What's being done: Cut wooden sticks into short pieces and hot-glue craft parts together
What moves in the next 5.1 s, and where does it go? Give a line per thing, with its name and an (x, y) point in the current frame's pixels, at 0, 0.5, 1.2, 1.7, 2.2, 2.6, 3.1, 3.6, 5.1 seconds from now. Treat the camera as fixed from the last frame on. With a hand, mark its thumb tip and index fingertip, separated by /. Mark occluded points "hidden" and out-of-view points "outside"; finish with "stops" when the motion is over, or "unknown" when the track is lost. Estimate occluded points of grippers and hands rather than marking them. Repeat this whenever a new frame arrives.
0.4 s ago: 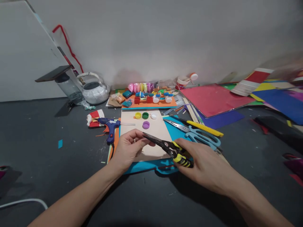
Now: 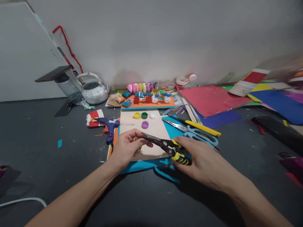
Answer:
right hand: (177, 158)/(174, 149) (175, 154)/(175, 147) (176, 158)/(172, 147) (175, 153)/(177, 149) (176, 159)/(174, 150) (176, 159)/(175, 153) (171, 153)/(173, 148) (173, 159)/(171, 150) (173, 155)/(174, 150)

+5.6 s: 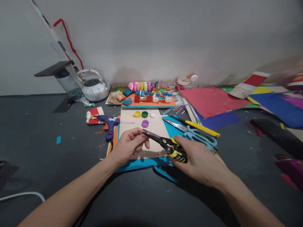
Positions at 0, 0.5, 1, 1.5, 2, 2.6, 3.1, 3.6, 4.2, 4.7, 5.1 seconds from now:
black and yellow snips: (172, 148) (173, 148) (176, 142) (175, 149) stops
short thin wooden stick: (147, 136) (147, 137) (147, 134) (142, 145) (148, 156) (156, 145) (158, 149) (160, 153) (161, 155) stops
short thin wooden stick: hidden hidden hidden (147, 144) (155, 150) (167, 141) (161, 149) (162, 151) hidden hidden hidden
left hand: (149, 133)/(148, 138) (150, 136)/(147, 140) (148, 134)/(148, 138) (145, 134)/(149, 138) (154, 142)/(156, 145) (160, 144)/(159, 148) (161, 147)/(160, 152) (164, 152)/(161, 157) (165, 155)/(162, 159) (165, 153)/(166, 164) (165, 154)/(160, 160)
right hand: (175, 155)/(175, 150) (178, 154)/(178, 149) (174, 148)/(182, 145) (171, 147)/(175, 142) (162, 151)/(158, 151) (172, 138)/(169, 139) (166, 147)/(160, 150) (164, 151)/(159, 152) (162, 154)/(162, 156) (165, 152)/(165, 156) (163, 152)/(163, 156)

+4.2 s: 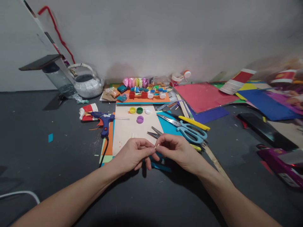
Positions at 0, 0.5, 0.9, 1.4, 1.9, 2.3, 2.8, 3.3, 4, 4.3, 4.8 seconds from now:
black and yellow snips: (168, 141) (168, 141) (168, 141) (168, 141) (168, 141) (168, 141) (168, 141) (168, 141) (170, 135) (170, 136) (166, 144)
short thin wooden stick: (155, 148) (156, 149) (157, 147) (156, 147) (157, 148) (157, 148) (155, 145) (142, 127) (142, 126) (145, 128) (145, 129)
left hand: (159, 148)/(156, 152) (158, 146)/(159, 157) (158, 147)/(154, 153) (158, 149)/(157, 153) (158, 150)/(154, 156) (157, 148)/(154, 154) (156, 145)/(151, 152) (143, 128)/(141, 134) (143, 128)/(140, 134) (145, 130)/(141, 136) (145, 131)/(141, 136)
right hand: (156, 147)/(156, 149) (159, 145)/(159, 149) (156, 146)/(157, 149) (158, 145)/(158, 150) (156, 146)/(157, 151) (159, 142)/(160, 148) (165, 137)/(167, 142) (172, 147)/(173, 138) (168, 145)/(161, 134) (167, 145)/(161, 132) (166, 154)/(158, 138)

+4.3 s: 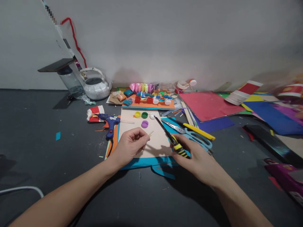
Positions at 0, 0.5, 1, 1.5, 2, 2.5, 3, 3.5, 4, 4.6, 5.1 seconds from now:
black and yellow snips: (175, 143) (172, 151) (170, 153) (171, 153) (170, 152) (170, 152) (170, 153) (170, 153) (173, 148) (169, 153) (168, 154)
right hand: (172, 152)/(166, 138) (170, 161)/(162, 144) (168, 161)/(160, 151) (168, 161)/(161, 152) (169, 161)/(161, 153) (168, 161)/(161, 152) (168, 161)/(160, 150) (169, 160)/(163, 157) (171, 155)/(166, 150) (168, 160)/(164, 156) (169, 161)/(164, 154)

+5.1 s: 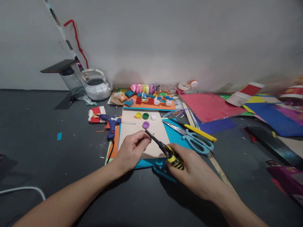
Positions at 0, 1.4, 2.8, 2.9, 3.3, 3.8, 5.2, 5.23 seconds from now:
black and yellow snips: (170, 155) (169, 155) (168, 155) (168, 154) (168, 153) (173, 146) stops
left hand: (149, 139)/(152, 144) (149, 139)/(153, 142) (150, 137)/(150, 145) (149, 137)/(150, 144) (149, 137)/(150, 145) (152, 140)/(151, 147) (154, 157)/(149, 164) (154, 157)/(149, 164)
right hand: (170, 162)/(166, 155) (170, 162)/(164, 150) (169, 161)/(166, 152) (169, 161)/(165, 150) (168, 160)/(164, 148) (170, 150)/(179, 146) (161, 160)/(161, 165) (161, 160)/(161, 165)

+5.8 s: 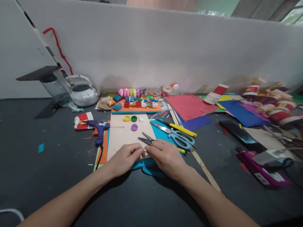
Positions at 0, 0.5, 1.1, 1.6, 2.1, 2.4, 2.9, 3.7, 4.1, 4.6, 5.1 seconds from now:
black and yellow snips: (158, 144) (157, 147) (164, 135) (159, 149) (155, 153) stops
short thin wooden stick: (144, 151) (140, 141) (132, 132) (131, 129) (137, 136) (138, 137) (139, 138) (137, 138) stops
left hand: (144, 149)/(143, 159) (141, 141)/(140, 147) (132, 132)/(133, 139) (128, 131)/(132, 137) (133, 140)/(137, 144) (134, 141)/(138, 144) (135, 141)/(139, 147) (134, 140)/(137, 146) (138, 139)/(138, 146) stops
right hand: (148, 150)/(149, 154) (158, 154)/(163, 146) (160, 140)/(157, 132) (154, 153)/(151, 144) (156, 160)/(151, 151) (156, 161)/(150, 150) (155, 161)/(150, 152) (154, 159)/(151, 150) (156, 161)/(152, 152) (155, 158)/(152, 150) (155, 159)/(154, 154)

